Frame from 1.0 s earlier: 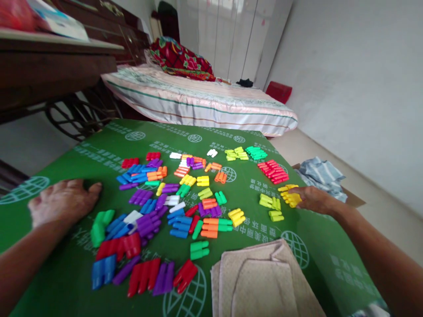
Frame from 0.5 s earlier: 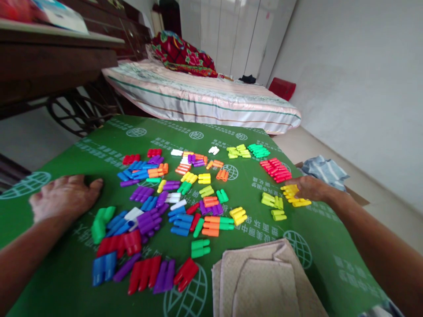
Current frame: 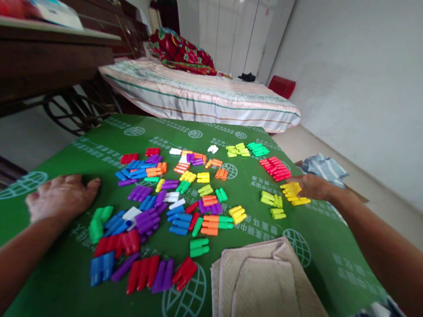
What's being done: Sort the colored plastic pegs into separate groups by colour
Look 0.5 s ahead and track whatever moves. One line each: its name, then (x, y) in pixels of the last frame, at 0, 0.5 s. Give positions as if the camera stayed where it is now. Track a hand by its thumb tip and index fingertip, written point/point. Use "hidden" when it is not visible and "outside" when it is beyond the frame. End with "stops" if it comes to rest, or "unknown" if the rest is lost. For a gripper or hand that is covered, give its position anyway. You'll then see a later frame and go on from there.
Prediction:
right hand: (300, 194)/(286, 183) (267, 187)/(259, 177)

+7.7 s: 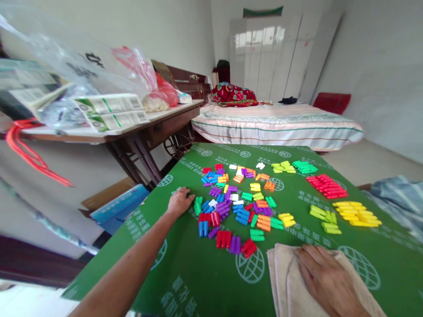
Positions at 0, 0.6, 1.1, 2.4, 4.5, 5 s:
yellow peg bunch: (287, 219) (287, 219) (287, 219) (286, 215) (352, 200) (353, 200)
left hand: (192, 196)/(191, 192) (195, 202)/(198, 201) stops
right hand: (304, 261)/(295, 252) (302, 256)/(296, 253) (302, 254)/(296, 253) (293, 221)/(287, 219) (364, 204)/(356, 201) (364, 204)/(357, 201)

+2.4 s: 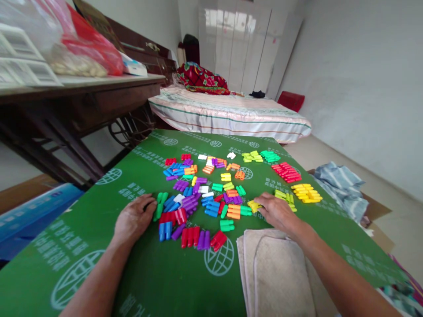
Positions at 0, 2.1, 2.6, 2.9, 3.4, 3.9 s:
yellow peg bunch: (254, 205) (304, 185) (305, 186) hidden hidden hidden
right hand: (260, 210)/(255, 209) (312, 188)/(307, 186) (312, 188)/(308, 186) unknown

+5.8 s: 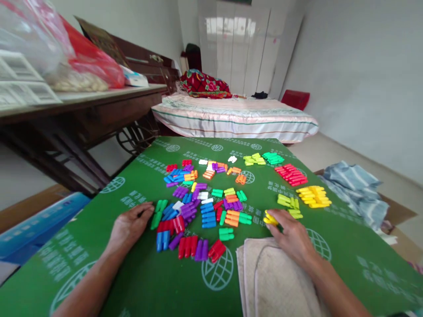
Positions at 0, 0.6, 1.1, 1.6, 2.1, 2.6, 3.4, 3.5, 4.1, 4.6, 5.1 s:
yellow peg bunch: (270, 218) (269, 223) (274, 214) (303, 204) (314, 205) (312, 205) hidden hidden hidden hidden hidden
single yellow peg: (194, 187) (195, 186) (197, 173) (297, 192) hidden hidden hidden hidden hidden hidden hidden
left hand: (153, 208)/(156, 208) (193, 188)/(191, 190) (197, 178)/(194, 183) (293, 194)/(291, 196) (308, 197)/(305, 197) (310, 196)/(306, 194) (266, 202)/(261, 208) (263, 204)/(258, 210) (259, 209)/(254, 215) (248, 213)/(244, 219) (222, 229)/(220, 233)
right hand: (271, 225)/(263, 215) (268, 228)/(263, 217) (273, 218)/(270, 208) (302, 208)/(305, 201) (313, 210)/(318, 202) (311, 210)/(314, 201) (314, 193)/(304, 190) (312, 194)/(303, 191) (315, 195)/(303, 191) (322, 187)/(312, 182) (244, 237)/(245, 240)

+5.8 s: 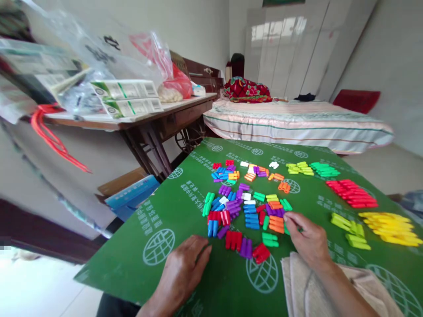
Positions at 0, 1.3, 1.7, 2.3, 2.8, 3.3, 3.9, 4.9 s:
orange peg bunch: (276, 225) (276, 225) (276, 225) (276, 225) (276, 225) (276, 225) (268, 227) (270, 224)
left hand: (210, 249)/(212, 247) (212, 247)/(212, 245) (212, 246)/(213, 246) (211, 247)/(212, 248) (211, 247)/(213, 247) (212, 247)/(212, 245) (212, 247)/(212, 244) (234, 252)/(236, 248)
right hand: (287, 219)/(282, 217) (269, 227)/(266, 209) (282, 217)/(279, 211) (277, 222)/(275, 219) (276, 222)/(276, 219) (275, 223)/(274, 219) (269, 231)/(269, 224) (269, 230)/(271, 222)

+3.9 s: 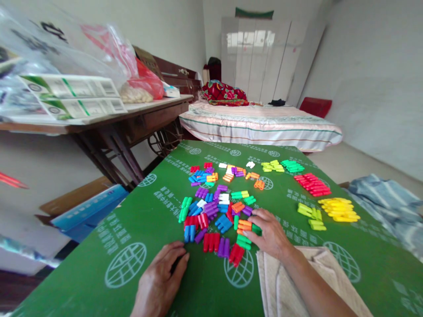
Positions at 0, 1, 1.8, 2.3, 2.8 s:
orange peg bunch: (245, 226) (249, 224) (269, 204) (262, 201) (281, 181)
left hand: (188, 257)/(189, 253) (210, 257)/(213, 253) (179, 187)/(173, 187) stops
right hand: (246, 230)/(247, 223) (246, 229)/(248, 221) (270, 211)/(265, 207) (272, 213)/(259, 209) (283, 187)/(281, 184)

